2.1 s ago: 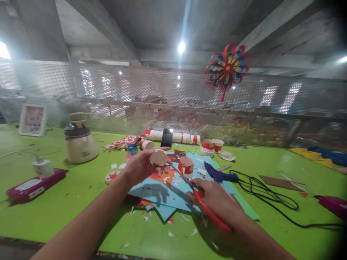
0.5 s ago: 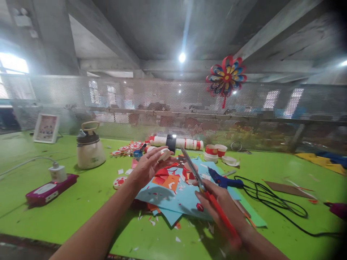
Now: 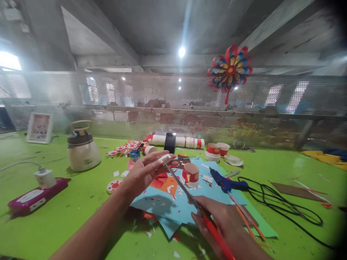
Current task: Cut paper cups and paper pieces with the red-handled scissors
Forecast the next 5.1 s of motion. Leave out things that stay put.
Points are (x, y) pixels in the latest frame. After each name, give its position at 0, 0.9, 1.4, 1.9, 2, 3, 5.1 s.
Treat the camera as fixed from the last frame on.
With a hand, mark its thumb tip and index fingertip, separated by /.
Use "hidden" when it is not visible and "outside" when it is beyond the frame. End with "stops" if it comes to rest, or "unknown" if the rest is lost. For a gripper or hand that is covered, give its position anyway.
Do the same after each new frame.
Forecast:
red-handled scissors: (197, 207) (221, 184) (211, 181) (210, 182) (210, 181) (211, 185) (211, 188)
round paper cup bottom: (165, 157) (156, 161) (120, 151) (102, 164) (103, 164) (145, 179) (103, 181)
left hand: (162, 163)/(169, 153) (152, 153)/(160, 153) (119, 144)/(124, 144) (110, 163)/(105, 156) (114, 166)/(105, 154) (143, 170)/(153, 167) (145, 164)/(145, 158)
right hand: (195, 214)/(190, 215) (212, 176)/(215, 174) (212, 184)/(214, 180) (212, 186)/(215, 181) (213, 186)/(215, 182) (213, 190)/(215, 185) (212, 192)/(215, 187)

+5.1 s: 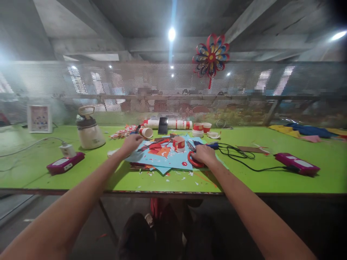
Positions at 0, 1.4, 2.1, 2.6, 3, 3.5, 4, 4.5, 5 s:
red-handled scissors: (193, 152) (192, 136) (178, 139) (182, 145) (183, 147) (183, 151) stops
red paper cup piece: (155, 151) (160, 138) (171, 142) (175, 156) (175, 155) (164, 147) (167, 151) (168, 153) (159, 146)
left hand: (143, 138)/(142, 135) (158, 135)/(158, 135) (170, 142)/(168, 144) (177, 146)/(181, 154) (173, 146)/(176, 153) (166, 143)/(165, 149) (169, 144)/(169, 151) (169, 148)/(169, 153) (159, 146)/(163, 143)
right hand: (194, 153)/(196, 151) (191, 146)/(189, 139) (173, 137)/(175, 147) (175, 147)/(177, 147) (175, 148)/(178, 148) (175, 154)/(177, 153) (177, 155)/(179, 154) (178, 155)/(180, 154) (178, 151)/(180, 151)

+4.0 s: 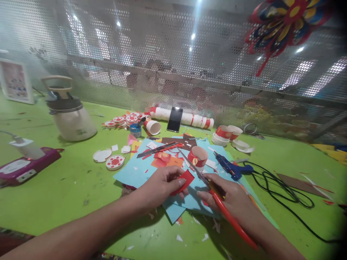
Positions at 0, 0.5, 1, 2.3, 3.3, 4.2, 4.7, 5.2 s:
red paper cup piece: (183, 181) (184, 183) (170, 162) (167, 161) stops
left hand: (193, 180)/(188, 185) (190, 182)/(187, 188) (171, 164)/(175, 157) (156, 149)/(154, 149) (146, 151)/(144, 151) (153, 167)/(156, 168) (147, 158)/(145, 159) (149, 159)/(147, 162)
right hand: (199, 192)/(200, 184) (200, 191)/(200, 182) (203, 187)/(202, 180) (199, 190)/(200, 181) (197, 193)/(199, 190) stops

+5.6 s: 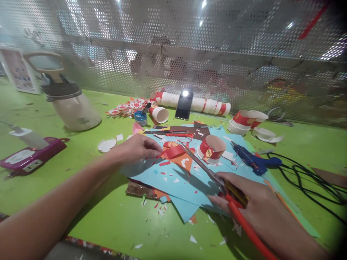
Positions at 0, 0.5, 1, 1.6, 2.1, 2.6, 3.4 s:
red-handled scissors: (227, 194) (226, 194) (224, 194) (222, 192) (226, 189) (229, 185) (257, 195)
small red and white paper strip: (162, 153) (161, 153) (161, 149) (163, 155) hidden hidden (223, 195)
left hand: (161, 155)/(161, 155) (164, 155)/(164, 153) (163, 151)/(165, 144) (162, 162)/(167, 158) (171, 177)/(176, 183) (196, 201)/(193, 202) (230, 195)/(228, 206)

